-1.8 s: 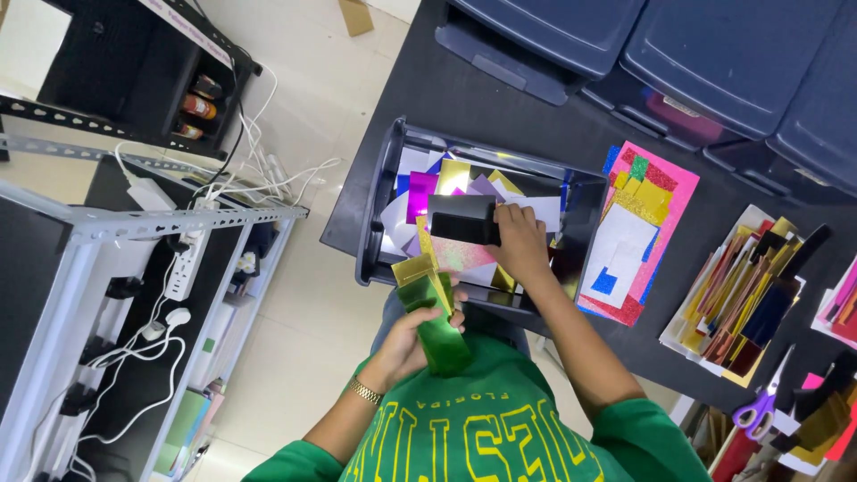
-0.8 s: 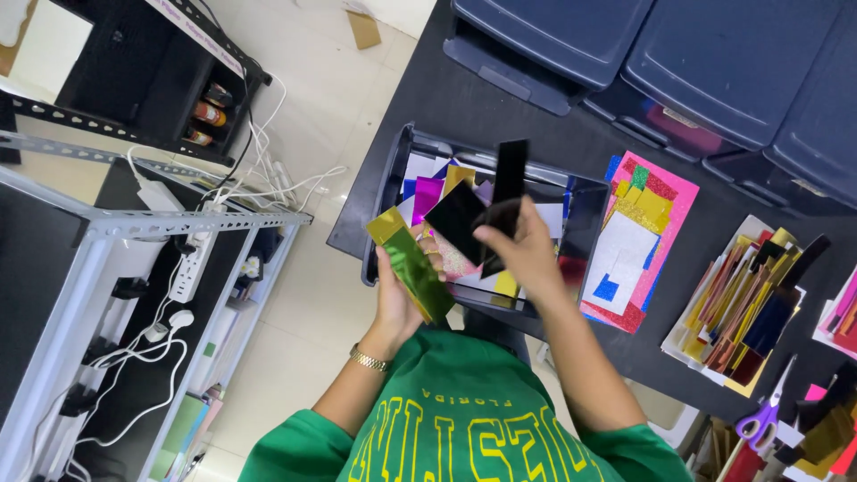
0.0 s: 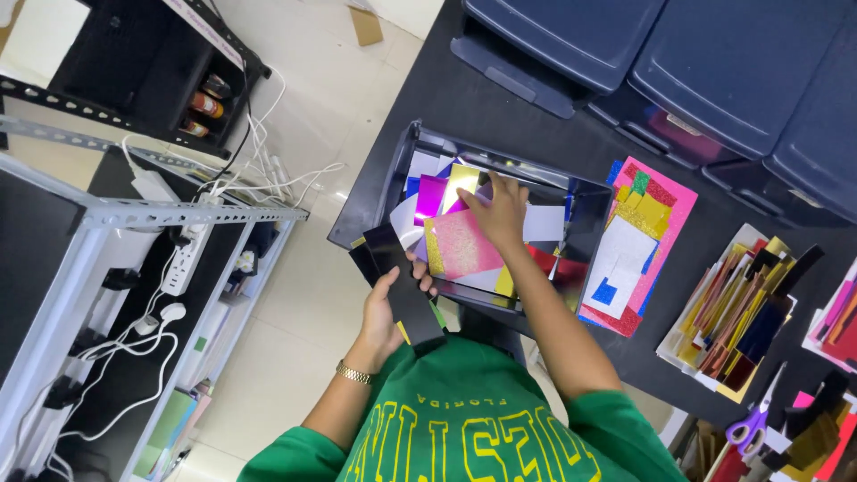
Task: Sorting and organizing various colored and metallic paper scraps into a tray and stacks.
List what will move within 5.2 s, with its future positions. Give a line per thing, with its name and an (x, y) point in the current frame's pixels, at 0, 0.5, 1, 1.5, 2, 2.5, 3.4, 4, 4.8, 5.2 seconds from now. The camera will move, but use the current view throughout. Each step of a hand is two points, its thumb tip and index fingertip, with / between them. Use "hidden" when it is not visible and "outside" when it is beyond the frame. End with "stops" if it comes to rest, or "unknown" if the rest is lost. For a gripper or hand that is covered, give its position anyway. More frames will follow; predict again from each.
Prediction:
bunch of gold metallic strips: (382, 274) (383, 268) (405, 295) (389, 306) (386, 301) (398, 262) (440, 249) (374, 246) (387, 249) (454, 246)
black paper strips: (402, 288) (401, 280) (405, 239) (381, 246) (378, 240) (392, 196) hidden hidden hidden hidden
gold metallic strip: (462, 185) (495, 193) (410, 306) (390, 316) (387, 310) (399, 268) (438, 249) (371, 241) (384, 246) hidden
magenta metallic sheet: (430, 198) (430, 198) (430, 198) (430, 198) (434, 198) (570, 140) (528, 209) (407, 264) (421, 254) (488, 270)
long blue metallic strip: hidden hidden hidden hidden hidden hidden (471, 271) (403, 251) (416, 246) (477, 251)
small red metallic piece: (541, 258) (541, 258) (541, 258) (541, 258) (541, 258) (541, 258) (541, 258) (495, 263) (428, 270) (463, 280)
left hand: (397, 266)/(414, 261) (400, 261)/(418, 243) (422, 286)/(427, 272) (402, 297)/(413, 273) (398, 291)/(411, 267) (418, 239)/(418, 236) (475, 260)/(492, 253) (408, 267)/(404, 251) (425, 263)/(422, 260) (491, 272)/(486, 268)
right hand: (463, 196)/(486, 175) (521, 172)/(529, 162) (435, 211)/(434, 200) (429, 200)/(429, 184) (438, 194)/(435, 187) (617, 129)/(640, 119) (553, 208)/(564, 200) (510, 243)/(517, 224) (433, 283)/(453, 268) (473, 293)/(489, 277)

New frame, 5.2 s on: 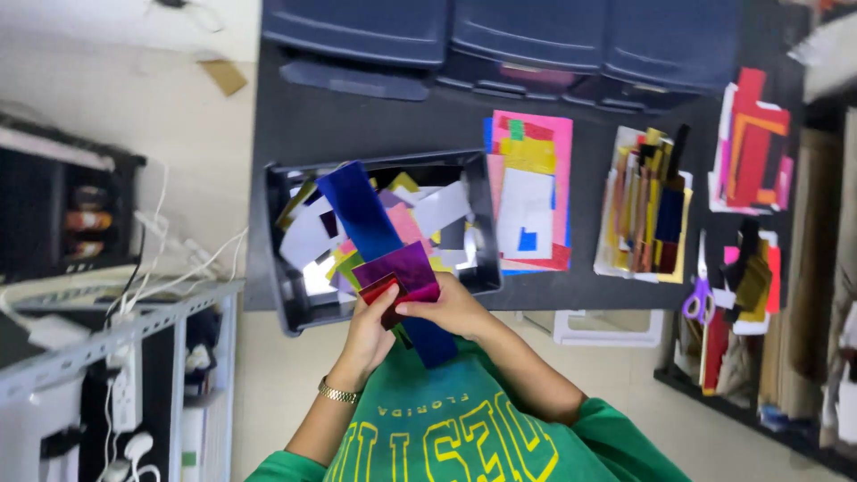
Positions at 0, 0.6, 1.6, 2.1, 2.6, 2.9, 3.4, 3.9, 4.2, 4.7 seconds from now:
bunch of gold metallic strips: (354, 270) (665, 213) (713, 195) hidden hidden hidden hidden hidden hidden hidden
magenta metallic sheet: (402, 274) (675, 237) (659, 210) stops
long blue metallic strip: (387, 261) (680, 223) (668, 202) stops
small red metallic piece: (382, 295) (652, 240) (648, 217) (647, 221) (647, 221) (647, 221) hidden hidden hidden hidden
pink glitter sheet: (403, 225) (403, 225) (403, 225) (403, 225) (393, 241) (391, 247) (269, 265) (247, 281) (334, 242) (254, 302)
gold glitter sheet: hidden (357, 275) (357, 275) (357, 275) (369, 266) (376, 260) (388, 251) (372, 219) (361, 195) (195, 270)
left hand: (399, 278)/(395, 275) (583, 274)/(585, 247) (692, 239)/(667, 197) (518, 222)/(512, 200) (388, 267)/(364, 227) (368, 266)/(354, 231) (269, 295)/(245, 269) (218, 296)/(209, 278) (297, 258)/(285, 236) (240, 319)/(225, 293)
right hand: (389, 306)/(399, 283) (656, 246)/(674, 244) (685, 233)/(695, 219) (705, 230)/(709, 220) (585, 226)/(583, 220) (496, 239)/(490, 234) (407, 249)/(398, 215) (435, 215)/(436, 212) (394, 244)/(415, 234) (427, 242)/(421, 191)

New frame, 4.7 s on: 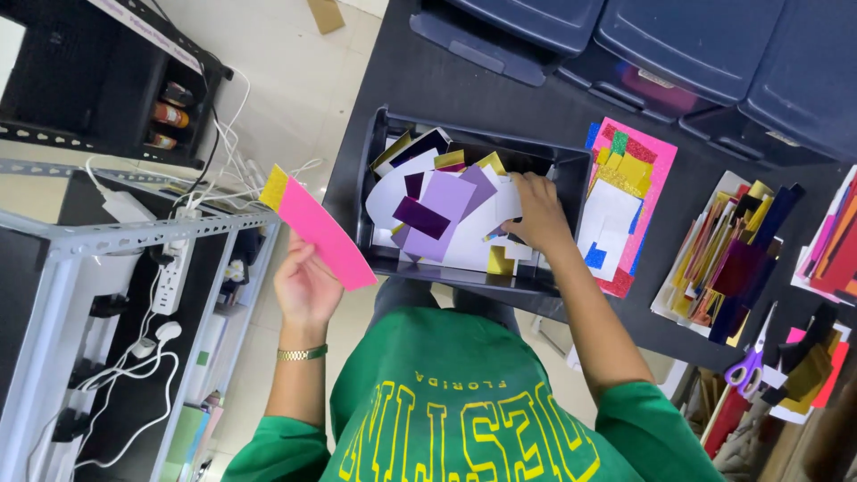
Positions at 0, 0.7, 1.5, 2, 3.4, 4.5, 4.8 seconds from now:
pink glitter sheet: (325, 234) (341, 252) (344, 251) (347, 251) (404, 223) (357, 212) (346, 211)
gold glitter sheet: (276, 187) (290, 199) (294, 197) (297, 197) (382, 173) (310, 180) (295, 180)
small gold glitter piece: hidden hidden hidden hidden (444, 233) (352, 243) (341, 244)
left hand: (312, 246)/(304, 217) (325, 254)/(319, 230) (327, 254)/(320, 228) (329, 254)/(322, 221) (373, 223)/(374, 209) (348, 244)/(324, 225) (337, 243)/(314, 225)
right hand: (503, 228)/(514, 176) (500, 225)/(510, 188) (488, 271)/(494, 215) (516, 217)/(509, 189) (462, 258)/(474, 214) (479, 249)/(481, 207) (516, 240)/(525, 192)

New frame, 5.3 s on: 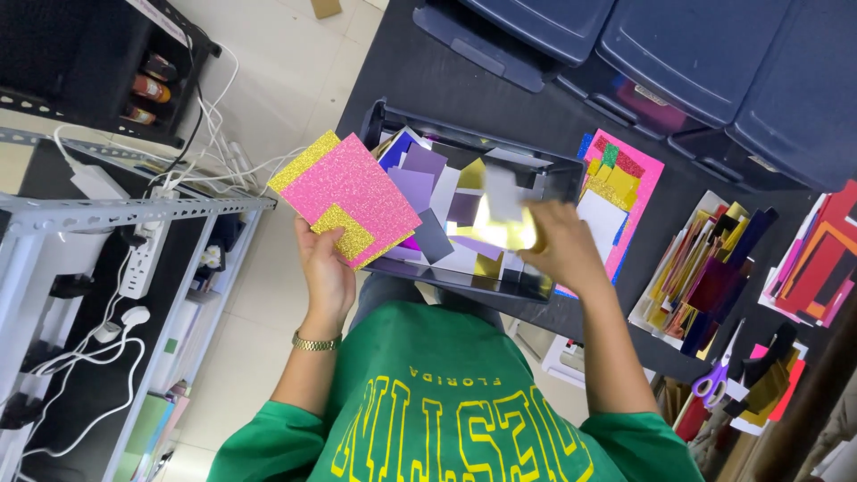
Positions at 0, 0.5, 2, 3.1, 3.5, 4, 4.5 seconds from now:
pink glitter sheet: (351, 198) (339, 204) (338, 205) (337, 207) (350, 206) (459, 194) (604, 253)
gold glitter sheet: (304, 161) (289, 169) (289, 170) (289, 173) (305, 168) (448, 155) (605, 206)
small gold glitter piece: (343, 232) (332, 238) (331, 239) (330, 242) (340, 237) (439, 230) hidden
small pink and blue glitter pieces: hidden hidden hidden hidden (477, 193) (488, 235) (583, 268)
left hand: (338, 231)/(316, 209) (328, 236)/(304, 212) (325, 239)/(304, 215) (325, 241)/(303, 217) (336, 236)/(316, 212) (437, 221)/(423, 192) (586, 264)/(586, 232)
right hand: (518, 254)/(522, 202) (491, 222)/(497, 182) (484, 213)/(493, 207) (458, 211)/(453, 210) (499, 196)/(495, 191) (522, 217)/(519, 211) (608, 359)/(602, 346)

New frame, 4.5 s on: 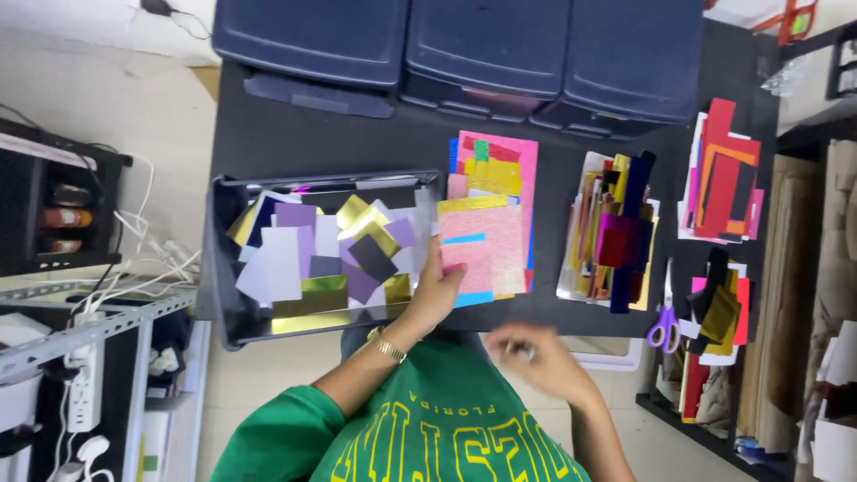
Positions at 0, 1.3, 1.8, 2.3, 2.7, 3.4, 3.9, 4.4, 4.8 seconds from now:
pink glitter sheet: (485, 248) (488, 216) stops
gold glitter sheet: (473, 204) (490, 178) stops
small pink and blue glitter pieces: (466, 269) (473, 225) stops
bunch of lavender and white papers: (279, 257) (279, 257) (250, 252) (248, 257) (241, 294) (186, 315) (199, 366) (177, 354) (210, 334)
left hand: (461, 266)/(453, 235) (300, 260)/(251, 233) (264, 274)/(250, 242) (273, 258)/(252, 240) (270, 268)/(269, 249) (203, 310)/(187, 288) (233, 358)/(232, 329) (208, 361)/(202, 338) (225, 344)/(218, 318)
right hand: (496, 353)/(486, 343) (472, 290)/(463, 286) (290, 249)/(287, 206) (301, 228)/(297, 219) (301, 218)/(288, 202) (342, 358)/(324, 347) (366, 356)/(364, 325) (385, 331)/(399, 330) (375, 323)/(382, 329)

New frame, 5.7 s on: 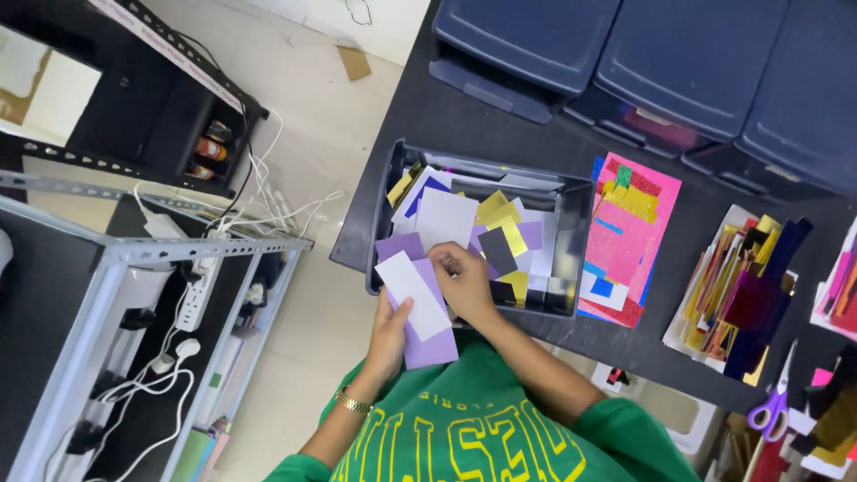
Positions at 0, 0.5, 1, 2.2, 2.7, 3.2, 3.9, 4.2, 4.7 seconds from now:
small magenta metallic rectangle: (472, 322) (486, 319) (498, 317) (773, 322) (756, 307) stops
bunch of lavender and white papers: (415, 297) (375, 284) (391, 267) (438, 258) (454, 287) (384, 298) (318, 261) (316, 250) (378, 223)
left hand: (412, 298)/(396, 272) (374, 291)/(360, 267) (385, 274)/(371, 246) (441, 267)/(425, 233) (463, 298)/(434, 266) (387, 308)/(362, 283) (315, 273)/(301, 240) (312, 262)/(302, 229) (370, 235)/(329, 191)
right hand: (436, 259)/(432, 253) (512, 295)/(495, 286) (504, 321)/(503, 319) (780, 324)/(803, 321) (783, 313)/(786, 314) (542, 245)/(533, 219) (506, 249)/(507, 213) (510, 246)/(517, 229) (533, 225)/(540, 210)

